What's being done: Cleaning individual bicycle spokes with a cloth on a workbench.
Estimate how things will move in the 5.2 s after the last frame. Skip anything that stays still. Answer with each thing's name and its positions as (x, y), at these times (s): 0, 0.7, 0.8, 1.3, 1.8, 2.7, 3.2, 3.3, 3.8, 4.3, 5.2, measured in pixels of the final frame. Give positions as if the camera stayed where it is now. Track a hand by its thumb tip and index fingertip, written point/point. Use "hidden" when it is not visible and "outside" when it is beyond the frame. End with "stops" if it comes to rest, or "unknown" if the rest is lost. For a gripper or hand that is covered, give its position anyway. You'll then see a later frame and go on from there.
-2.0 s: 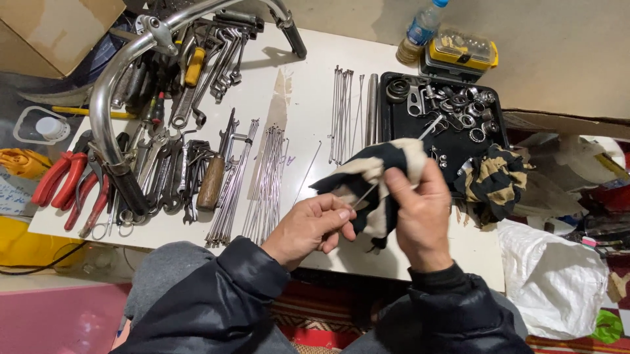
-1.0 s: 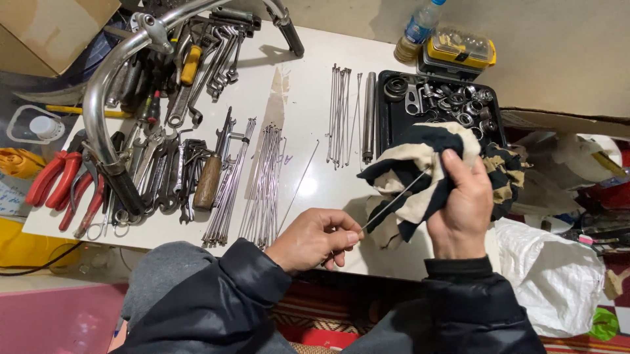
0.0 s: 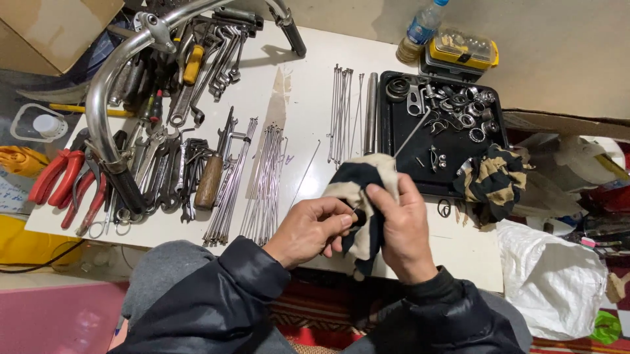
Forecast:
black and cream striped cloth: (362, 202) (364, 201) (357, 211) (396, 184) (400, 183) (411, 180) (414, 180) (419, 178) (391, 190) (399, 187) (378, 199)
thin steel bicycle spoke: (396, 155) (397, 152) (384, 159) (394, 196) (395, 184) (404, 184) (407, 185) (409, 185) (384, 178) (384, 182) (335, 174)
left hand: (350, 217)/(355, 218) (351, 222)/(349, 215) (348, 218)/(346, 212) (354, 228)/(359, 226) (356, 230)/(351, 225) (354, 229)/(362, 230) (354, 235)/(363, 240) (353, 233)/(361, 237) (345, 202)/(351, 196) (338, 201)/(344, 200) (328, 175)/(342, 181)
right hand: (373, 190)/(379, 181) (376, 184)/(381, 174) (361, 190)/(368, 181) (412, 163)/(420, 156) (422, 154)/(430, 150) (433, 151)/(437, 140) (438, 153)/(449, 143) (442, 154)/(455, 141) (419, 163)/(430, 150) (418, 163)/(431, 142) (399, 181)/(409, 160)

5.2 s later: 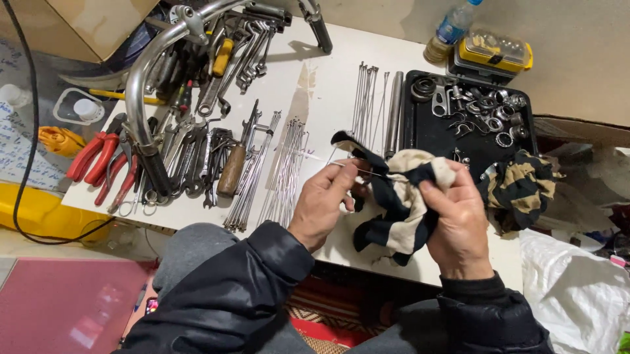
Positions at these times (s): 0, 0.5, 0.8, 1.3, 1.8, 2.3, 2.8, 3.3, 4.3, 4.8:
black and cream striped cloth: (399, 197) (396, 183) (381, 187) (424, 179) (377, 187) (415, 167) (400, 165) (382, 175) (439, 157) (391, 170)
thin steel bicycle spoke: (356, 169) (377, 164) (414, 146) (418, 176) (413, 149) (411, 166) (419, 148) (420, 140) (433, 159) (429, 139)
left hand: (350, 169)/(362, 177) (365, 184)/(376, 188) (369, 192)/(382, 199) (367, 212)/(375, 208) (358, 200)/(370, 202) (356, 199)/(360, 200) (366, 181)/(371, 182) (372, 176)/(379, 186) (377, 189)/(378, 188) (375, 175)/(376, 170)
right hand: (421, 180)/(433, 160) (425, 168)/(430, 153) (391, 164)/(394, 151) (461, 147)/(461, 135) (394, 170)/(393, 147) (447, 145)/(449, 127) (422, 141)/(421, 122) (393, 162)/(390, 147) (476, 131)/(478, 113) (414, 148)/(412, 130)

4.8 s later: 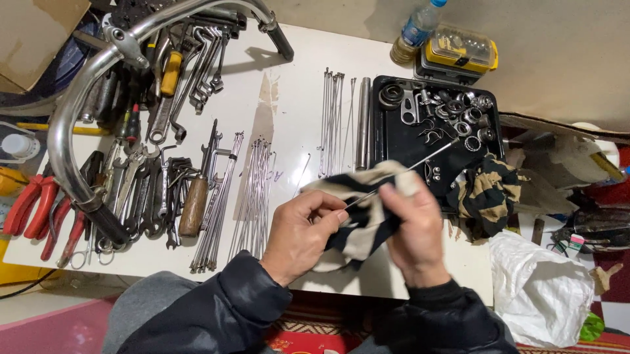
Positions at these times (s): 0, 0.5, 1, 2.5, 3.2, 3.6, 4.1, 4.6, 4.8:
black and cream striped cloth: (362, 208) (355, 213) (400, 196) (356, 213) (385, 220) (363, 172) (409, 182) (403, 185) (408, 193)
thin steel bicycle spoke: (399, 174) (403, 179) (404, 187) (338, 145) (332, 116) (404, 157) (401, 197) (396, 194) (395, 195)
left hand: (346, 214)/(346, 208) (344, 212)/(343, 205) (348, 220)/(346, 216) (339, 194)/(336, 192) (318, 182)/(317, 175) (348, 206)/(353, 215) (350, 226)/(351, 237) (347, 218)/(342, 234) (340, 218)/(334, 234)
right hand: (384, 185)/(382, 163) (366, 196)/(369, 176) (428, 171)/(432, 152) (377, 208)/(366, 172) (414, 188)/(378, 175) (360, 225)/(365, 208) (440, 163)/(473, 151) (433, 169)/(425, 182) (436, 164)/(447, 154)

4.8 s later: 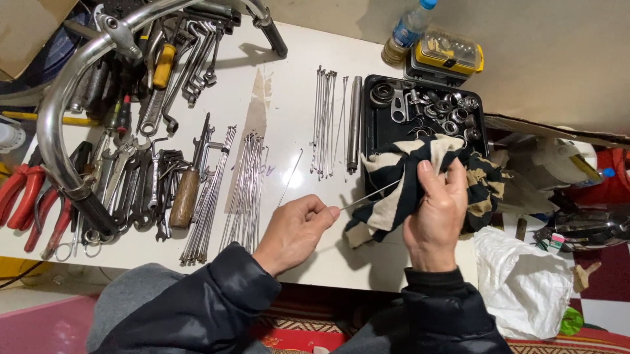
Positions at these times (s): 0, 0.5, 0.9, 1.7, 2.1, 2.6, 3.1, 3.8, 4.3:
black and cream striped cloth: (399, 185) (370, 187) (356, 235) (357, 193) (363, 246) (353, 214) (352, 258) (349, 241) (361, 227)
thin steel bicycle spoke: (386, 188) (351, 205) (309, 203) (304, 207) (306, 216) (308, 212) (292, 208) (301, 212) (320, 202)
left hand: (332, 209)/(326, 226) (331, 207)/(327, 226) (322, 202)/(319, 206) (323, 201)/(313, 221) (325, 205)/(310, 214) (327, 204)/(321, 222) (333, 210)/(326, 210) (328, 206)/(322, 224) (325, 199)/(322, 205)
right hand: (426, 157)/(436, 148) (384, 196)/(399, 182) (371, 193)/(378, 189) (381, 200)/(386, 187) (381, 212)/(381, 196) (367, 207)/(372, 196) (372, 217)/(373, 205) (363, 214)/(363, 200) (393, 204)/(399, 190)

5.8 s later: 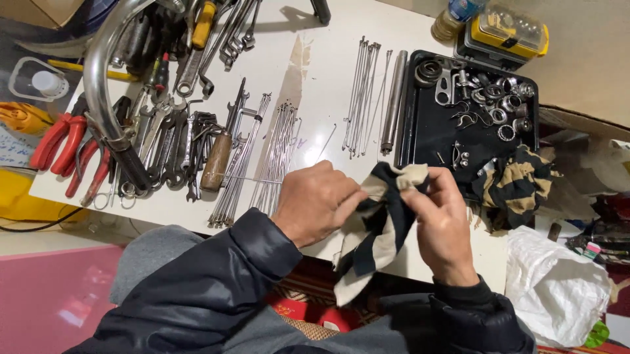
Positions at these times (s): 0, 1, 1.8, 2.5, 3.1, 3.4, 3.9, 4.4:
black and cream striped cloth: (382, 221) (397, 222) (443, 208) (494, 204) (489, 205) (487, 206) (478, 207) (488, 198)
thin steel bicycle spoke: (281, 184) (337, 157) (356, 145) (367, 139) (377, 104) stops
thin steel bicycle spoke: (325, 146) (325, 146) (325, 146) (325, 146) (325, 146) (325, 146) (325, 146) (337, 132)
left hand: (358, 193)/(351, 199) (360, 167)/(353, 164) (327, 150)/(328, 152) (379, 122)/(373, 126) (380, 104)/(368, 109) (340, 135)/(326, 137) (307, 182)/(293, 189) (327, 169)/(321, 175)
right hand: (403, 192)/(409, 177) (415, 202)/(422, 183) (471, 186)/(491, 171) (528, 192)/(551, 186) (520, 193)/(537, 183) (519, 192)/(540, 181) (531, 181)/(548, 169) (561, 179)/(570, 168)

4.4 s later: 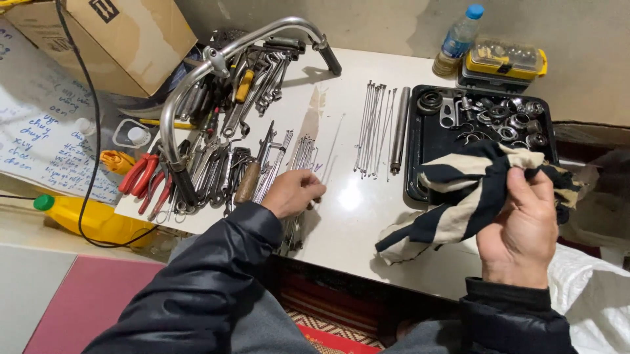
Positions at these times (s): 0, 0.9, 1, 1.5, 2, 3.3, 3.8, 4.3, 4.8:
black and cream striped cloth: (461, 195) (393, 212) (402, 208) (388, 218) (378, 229) (379, 231) (388, 227) (418, 211) (424, 202)
thin steel bicycle spoke: (330, 157) (400, 189) (399, 196) (411, 188) (414, 184) (414, 180) (418, 183) (415, 196) (414, 193)
left hand: (323, 188)/(319, 194) (358, 220)/(365, 219) (354, 226)/(363, 227) (369, 220)/(373, 213) (368, 218)/(371, 210) (360, 219)/(368, 218) (363, 221)/(369, 217) (362, 225)/(372, 227) (361, 223)/(365, 221)
right hand: (515, 169)/(521, 159) (417, 168)/(419, 165) (435, 167)/(434, 166) (413, 177)/(423, 178) (390, 193)/(401, 199) (380, 201)/(386, 201) (388, 188)/(404, 197) (433, 169)/(442, 178) (457, 160)/(462, 169)

